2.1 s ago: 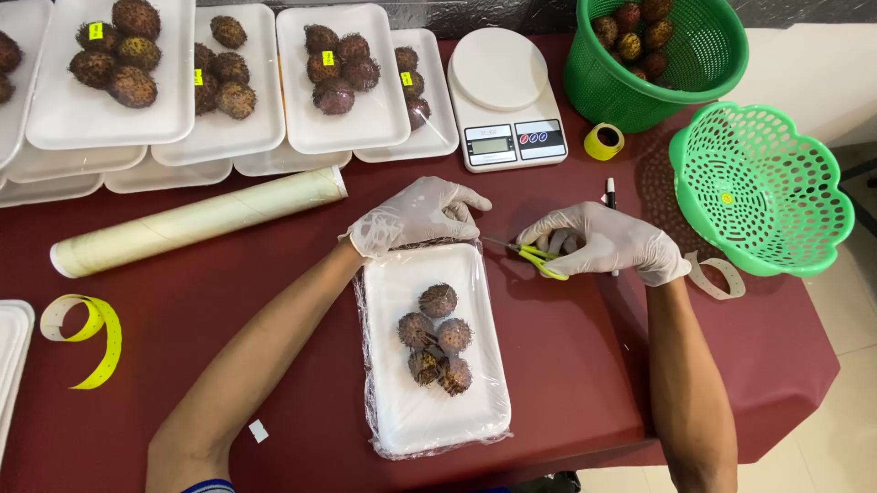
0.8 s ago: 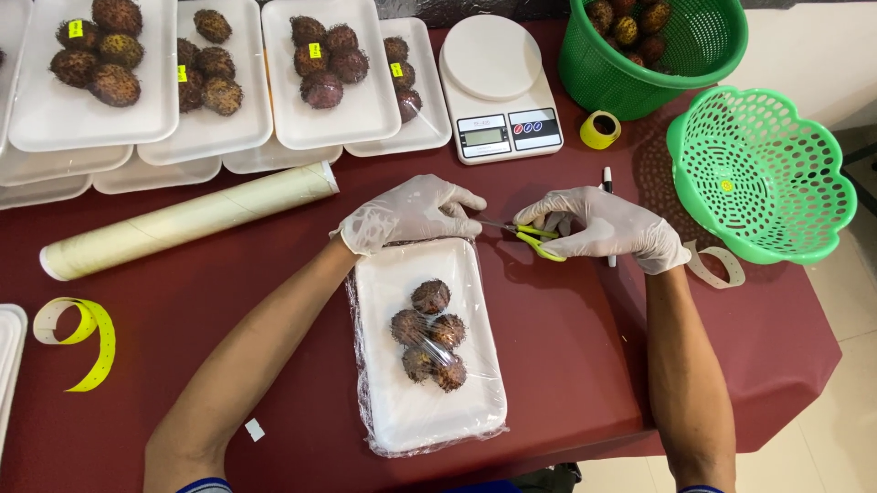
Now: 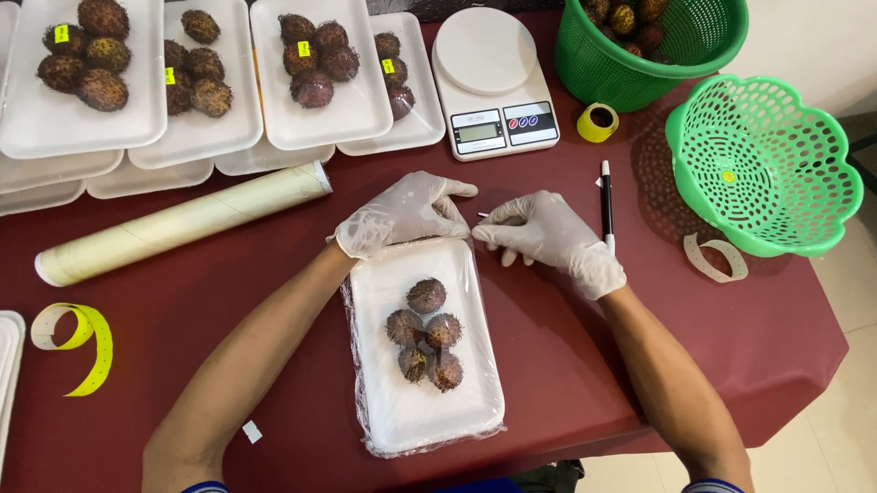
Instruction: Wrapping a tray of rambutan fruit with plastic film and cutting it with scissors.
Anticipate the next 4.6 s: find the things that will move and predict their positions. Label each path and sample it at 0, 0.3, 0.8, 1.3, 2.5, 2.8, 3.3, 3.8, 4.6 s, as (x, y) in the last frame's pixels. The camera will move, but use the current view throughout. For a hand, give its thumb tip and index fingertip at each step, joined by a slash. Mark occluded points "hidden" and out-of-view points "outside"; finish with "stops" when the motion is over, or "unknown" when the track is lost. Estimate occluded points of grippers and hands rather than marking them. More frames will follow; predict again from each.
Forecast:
green-handled scissors: (504, 215) (504, 215) (504, 215) (504, 215) (507, 217) (505, 232) (480, 251) (476, 239) (460, 243)
left hand: (464, 237)/(478, 195) (463, 232)/(478, 195) (450, 231)/(463, 196) (443, 241)/(463, 198) (451, 231)/(467, 198) stops
right hand: (478, 248)/(479, 232) (465, 256)/(466, 243) (457, 247)/(462, 238) (464, 239)/(465, 246) (532, 238)/(533, 214) (532, 258)/(514, 219) (520, 268)/(509, 240) (515, 241)/(496, 221) (502, 244)/(484, 223)

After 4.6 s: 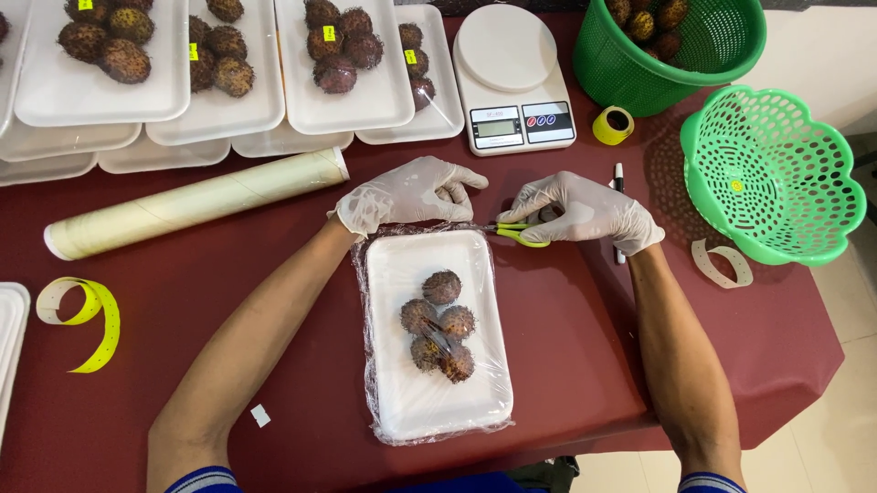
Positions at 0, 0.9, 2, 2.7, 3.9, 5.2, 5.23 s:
green-handled scissors: (502, 230) (491, 227) (481, 225) (474, 222) (470, 222) (458, 224) (457, 224)
left hand: (467, 219)/(487, 188) (463, 200)/(471, 183) (429, 227)/(454, 198) (430, 222)/(454, 193) (441, 222)/(457, 193) (445, 218)/(465, 193) (445, 218)/(465, 192)
right hand: (519, 239)/(500, 218) (507, 238)/(491, 223) (503, 235)/(483, 217) (496, 229)/(475, 215) (492, 230)/(472, 216) (476, 230)/(456, 219) (475, 230)/(456, 220)

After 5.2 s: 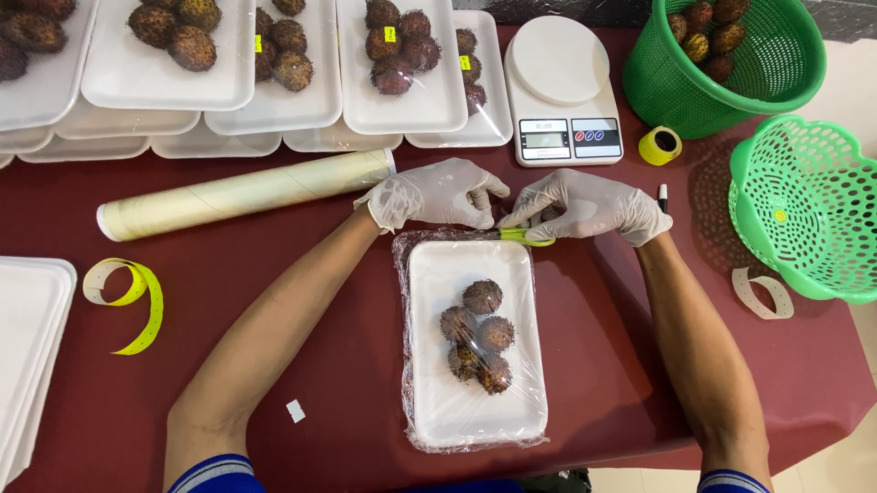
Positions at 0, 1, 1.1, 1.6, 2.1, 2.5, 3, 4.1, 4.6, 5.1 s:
green-handled scissors: (507, 234) (499, 235) (497, 234) (490, 234) (480, 233) (470, 233) (457, 232) (435, 234) (428, 234) (429, 215)
scrap of clear plastic film: hidden hidden hidden hidden hidden hidden hidden (410, 230) (409, 228) (406, 213)
left hand: (491, 227)/(511, 202) (445, 233)/(465, 209) (447, 230)/(469, 207) (449, 227)/(469, 206) (447, 232)/(468, 208) (447, 234)/(469, 211) (443, 228)/(448, 220) (433, 209)/(430, 198) (438, 207)/(430, 183) (436, 165)/(425, 157)
right hand: (523, 242)/(502, 229) (514, 242)/(493, 229) (512, 241)/(489, 229) (505, 241)/(484, 229) (495, 238)/(473, 225) (486, 238)/(465, 226) (467, 237)/(449, 226) (447, 242)/(426, 230) (434, 242)/(420, 231) (439, 222)/(427, 212)

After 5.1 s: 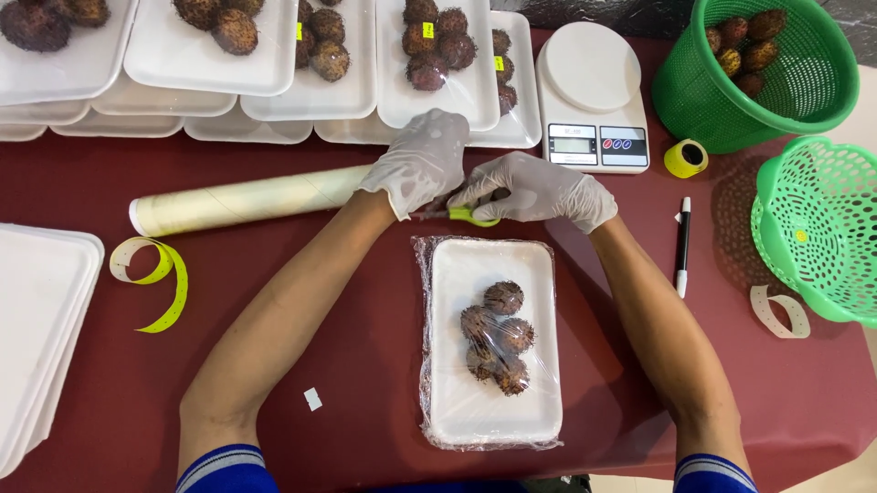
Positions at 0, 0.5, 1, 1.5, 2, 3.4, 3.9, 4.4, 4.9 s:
film-wrapped white tray of rambutans: (495, 342) (495, 342) (497, 346) (498, 347) (501, 347) (525, 368) (468, 364) (455, 363) (455, 363)
green-handled scissors: (456, 214) (511, 192) stops
scrap of clear plastic film: (430, 210) hidden hidden hidden hidden (470, 173) stops
left hand: (464, 164)/(452, 155) (513, 236)/(491, 225) (486, 250)/(492, 232) (487, 246)/(495, 225) (498, 245)/(511, 227) (511, 296)/(505, 258) (476, 280)/(481, 269) (504, 286)/(508, 266) (526, 280)/(526, 273)
right hand: (467, 221)/(454, 210) (525, 206)/(520, 194) (497, 247)/(494, 230) (492, 244)/(494, 232) (508, 251)/(515, 244) (576, 298)/(579, 286) (549, 330)/(551, 319) (570, 238)/(568, 235) (533, 200)/(521, 180)

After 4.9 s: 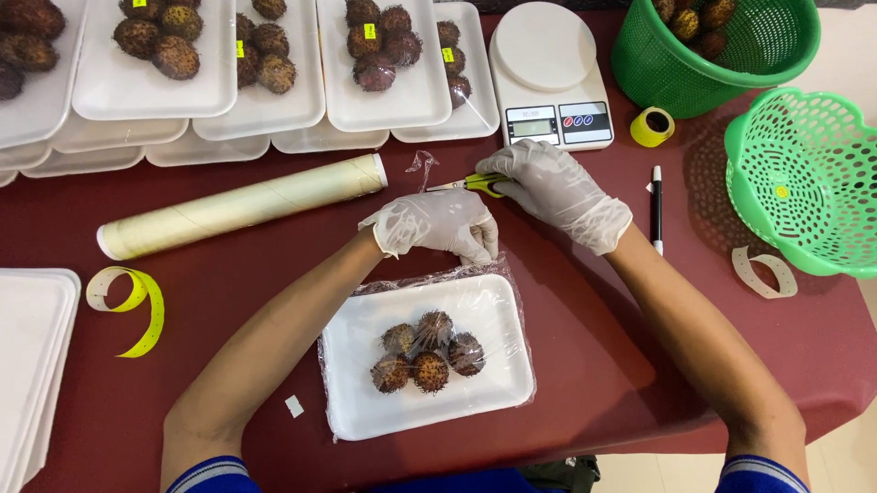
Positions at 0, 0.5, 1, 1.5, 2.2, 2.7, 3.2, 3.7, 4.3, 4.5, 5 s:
green-handled scissors: (473, 182) (494, 182) (581, 227) (566, 285) (552, 274) (544, 271) (535, 268) (522, 263) (512, 260) stops
left hand: (490, 266)/(491, 260) (495, 266)/(498, 258) (502, 263)/(499, 256) (500, 265)/(506, 255) (498, 266)/(505, 253) (501, 263)/(511, 248) (502, 267)/(514, 251) (503, 265)/(512, 248) (504, 262)/(508, 242) (503, 256)/(506, 236) (452, 281)/(464, 261)
right hand: (496, 186)/(482, 167) (520, 197)/(506, 171) (570, 249)/(561, 219) (575, 306)/(565, 281) (570, 289)/(546, 272) (561, 282)/(537, 272) (549, 281)/(525, 270) (537, 276)/(512, 265) (526, 272)/(506, 261) (520, 266)/(502, 256) (531, 270)/(508, 261)

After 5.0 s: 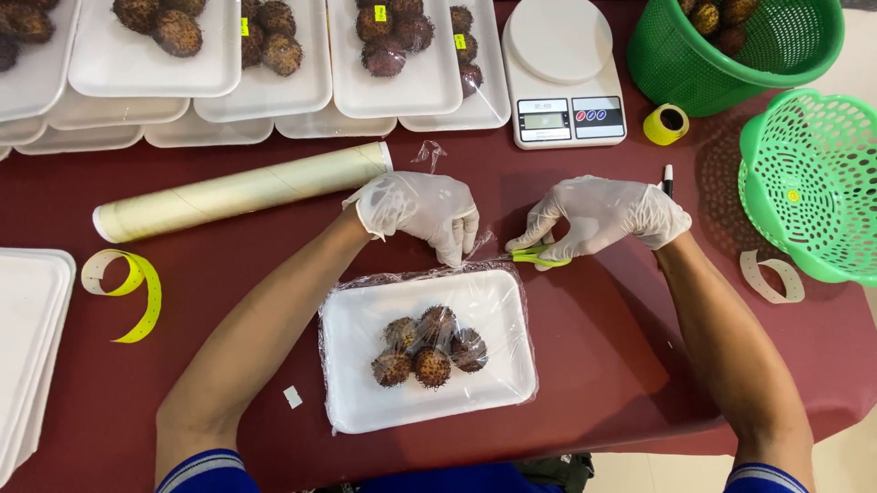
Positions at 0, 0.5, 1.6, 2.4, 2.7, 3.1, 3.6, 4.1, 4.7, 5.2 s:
green-handled scissors: (519, 255) (508, 257) (489, 259) (475, 264) (477, 264) (476, 264) (478, 269) (463, 269) stops
left hand: (456, 273)/(468, 253) (455, 267)/(469, 251) (454, 265)/(467, 252) (453, 253)/(459, 246) (435, 261)/(439, 245) (406, 283)/(414, 268) (405, 287)/(414, 269) (408, 283)/(414, 265) (390, 284)/(407, 263) (399, 285)/(412, 261)
right hand: (537, 265)/(514, 255) (521, 270)/(499, 259) (504, 270)/(485, 262) (485, 278)/(465, 270) (491, 275)/(472, 267) (491, 273)/(474, 266) (492, 278)/(478, 270) (479, 281)/(461, 268) stops

